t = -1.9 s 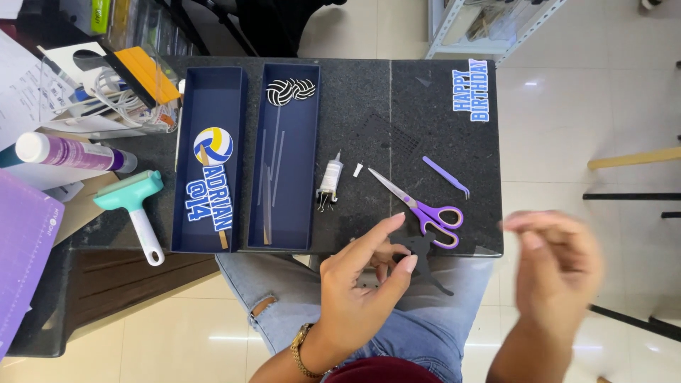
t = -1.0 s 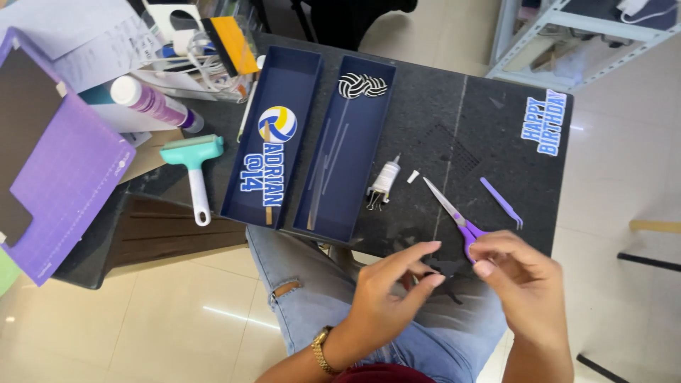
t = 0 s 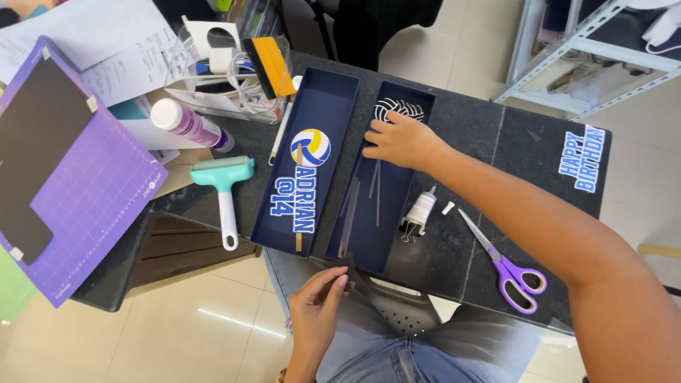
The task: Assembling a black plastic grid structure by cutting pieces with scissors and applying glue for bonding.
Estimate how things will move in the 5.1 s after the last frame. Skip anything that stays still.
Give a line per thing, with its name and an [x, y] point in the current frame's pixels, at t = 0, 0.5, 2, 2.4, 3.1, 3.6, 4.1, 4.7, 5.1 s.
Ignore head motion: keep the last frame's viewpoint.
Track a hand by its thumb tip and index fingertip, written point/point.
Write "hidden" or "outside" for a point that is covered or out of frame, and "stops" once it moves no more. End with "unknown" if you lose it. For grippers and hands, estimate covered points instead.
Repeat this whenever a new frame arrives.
black net grid cutout: [486, 182] [486, 182] [517, 245] [536, 271] [487, 206] [483, 191] stops
glue tube with binder clip: [420, 211] [420, 211] [420, 211] [420, 211] [420, 211] [420, 211] [425, 212] outside outside
black player silhouette cutout: [360, 281] [426, 261] hidden hidden hidden [432, 259] stops
clear plastic stick: [376, 173] [423, 158] [532, 240] [550, 255] [584, 259] [548, 269] [429, 259] [520, 314] [565, 358]
left hand: [344, 279]/[348, 270] [444, 281]/[451, 274] [524, 228]/[520, 205] [539, 261]/[539, 249] [502, 210]/[511, 207] [544, 280]/[548, 264] [427, 262]/[433, 259] [512, 317]/[520, 308] [557, 359]/[564, 352]
right hand: [389, 148]/[371, 150] [449, 132]/[436, 130] [535, 255]/[549, 234] [561, 260]/[553, 248] [587, 258]/[582, 259] [557, 269]/[557, 269] [455, 223]/[440, 213] outside outside

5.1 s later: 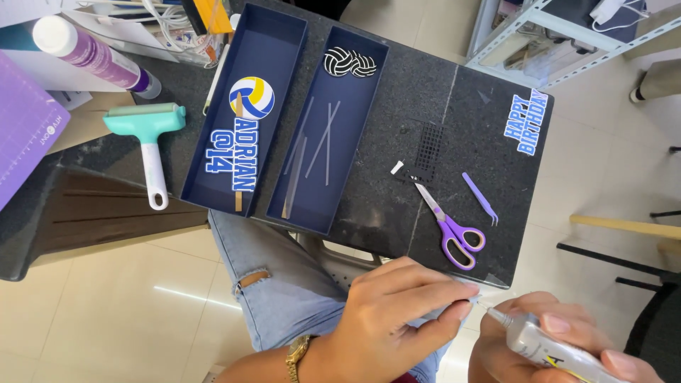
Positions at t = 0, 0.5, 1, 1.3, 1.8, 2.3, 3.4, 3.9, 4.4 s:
glue tube with binder clip: [564, 353] [548, 353] [535, 347] [534, 346] [531, 343] [535, 350] [516, 280] [465, 162] [368, 160]
clear plastic stick: [473, 297] [472, 297] [471, 294] [471, 292] [469, 290] [467, 290] [435, 274] [311, 213] [347, 210]
left hand: [467, 299]/[473, 290] [463, 298]/[468, 294] [463, 294]/[465, 292] [462, 293]/[465, 290] [461, 292]/[463, 289] [456, 290]/[459, 283] [428, 276]/[431, 263] [311, 222]/[310, 202] [348, 220]/[340, 198]
right hand: [561, 379]/[606, 353] [541, 332]/[596, 355] [523, 329]/[585, 352] [536, 351]/[586, 356] [536, 368]/[584, 357] [559, 362]/[584, 351] [505, 287]/[495, 273] [449, 167]/[464, 153] [392, 192]/[375, 180]

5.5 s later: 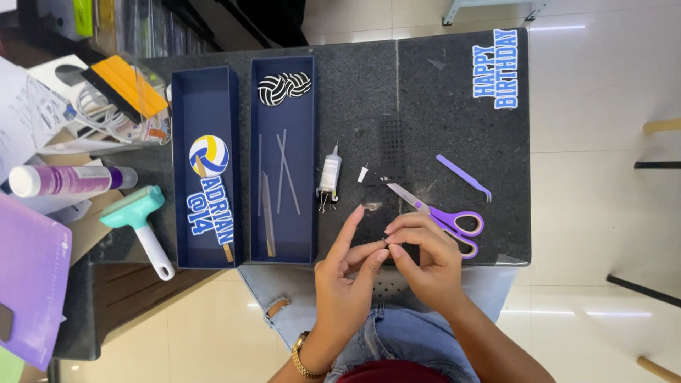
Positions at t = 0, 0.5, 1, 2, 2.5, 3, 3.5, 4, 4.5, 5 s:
black net grid cutout: [392, 147] [392, 147] [386, 137] [393, 206] outside outside outside outside outside outside
clear plastic stick: [385, 243] [470, 226] [484, 226] [500, 238] [460, 355] outside outside outside outside outside
left hand: [384, 253]/[360, 208] [401, 151]/[387, 107] [394, 141]/[386, 109] [363, 188]/[363, 168] [390, 358]/[397, 360] outside outside outside outside outside
right hand: [392, 243]/[388, 242] [478, 227]/[477, 222] [494, 229]/[492, 222] [505, 245]/[511, 235] [477, 355]/[476, 359] outside outside outside outside outside

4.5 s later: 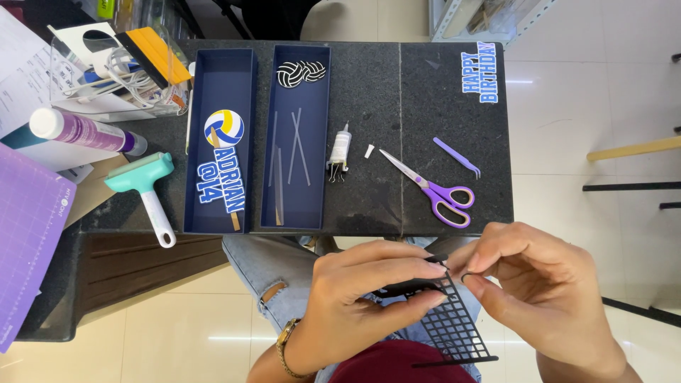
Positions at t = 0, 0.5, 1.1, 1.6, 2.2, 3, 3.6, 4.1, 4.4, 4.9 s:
black net grid cutout: [446, 315] [443, 313] [442, 313] [443, 317] [443, 318] [445, 297] [439, 278] stops
left hand: [443, 294]/[438, 273] [441, 293]/[437, 271] [440, 294]/[436, 272] [441, 294]/[437, 272] [441, 293]/[437, 270] [431, 278]/[423, 253] [430, 265]/[418, 252] [432, 266]/[422, 254] [432, 266]/[421, 255] [420, 259]/[406, 248]
right hand: [467, 279]/[473, 272] [464, 280]/[469, 272] [460, 282]/[468, 274] [460, 286]/[469, 276] [460, 284]/[469, 275] [482, 258]/[460, 245] [425, 259]/[427, 259] [427, 260]/[431, 260] [427, 260]/[430, 261] [445, 252]/[429, 231]

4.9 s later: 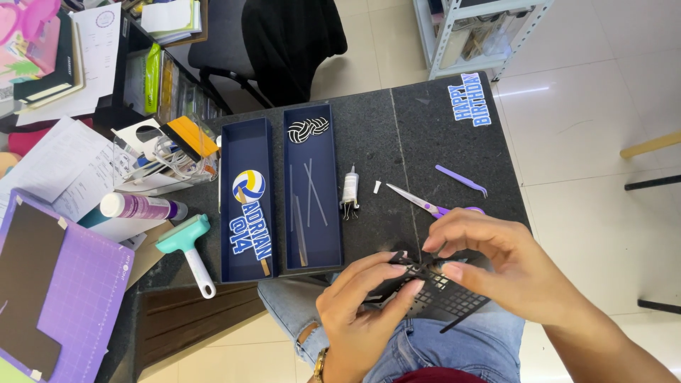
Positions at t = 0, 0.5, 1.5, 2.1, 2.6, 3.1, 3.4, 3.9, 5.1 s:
black net grid cutout: [436, 292] [437, 292] [439, 294] [427, 272] [430, 273] [334, 211] [334, 193] [406, 194] [420, 204]
left hand: [418, 279]/[403, 270] [419, 279]/[403, 267] [421, 279]/[406, 268] [392, 268]/[384, 253] [394, 263]/[389, 252] [326, 230]/[316, 206] [306, 209]/[298, 185] [364, 212]/[335, 184] [396, 205]/[393, 197]
right hand: [441, 270]/[426, 252] [427, 267]/[418, 263] [427, 264]/[424, 271] [462, 232]/[453, 229] [457, 226]/[442, 227] unknown

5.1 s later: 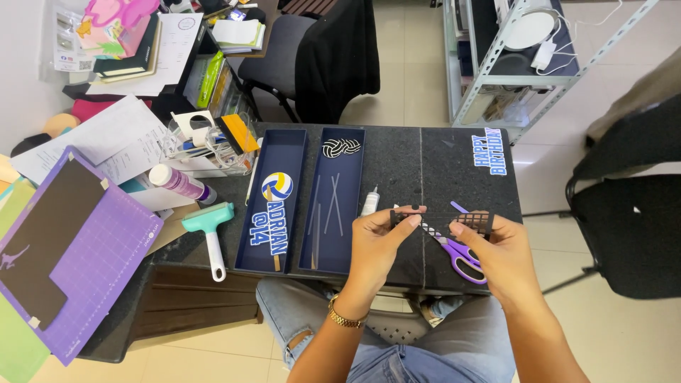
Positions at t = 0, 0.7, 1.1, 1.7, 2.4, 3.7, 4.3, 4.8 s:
black net grid cutout: [441, 222] [440, 223] [443, 222] [441, 223] [443, 224] [447, 225] [468, 236] [471, 262]
left hand: [420, 217]/[419, 210] [421, 217]/[418, 206] [427, 224]/[418, 201] [422, 219]/[419, 211] [422, 218]/[422, 213] [431, 223]/[422, 202] [356, 213]/[353, 211] [430, 258]/[429, 239]
right hand: [449, 228]/[454, 221] [449, 229]/[454, 222] [451, 226]/[457, 220] [449, 230]/[454, 223] [450, 230]/[455, 224] [454, 229]/[459, 225] [470, 241]/[472, 236] [484, 265]/[482, 257]

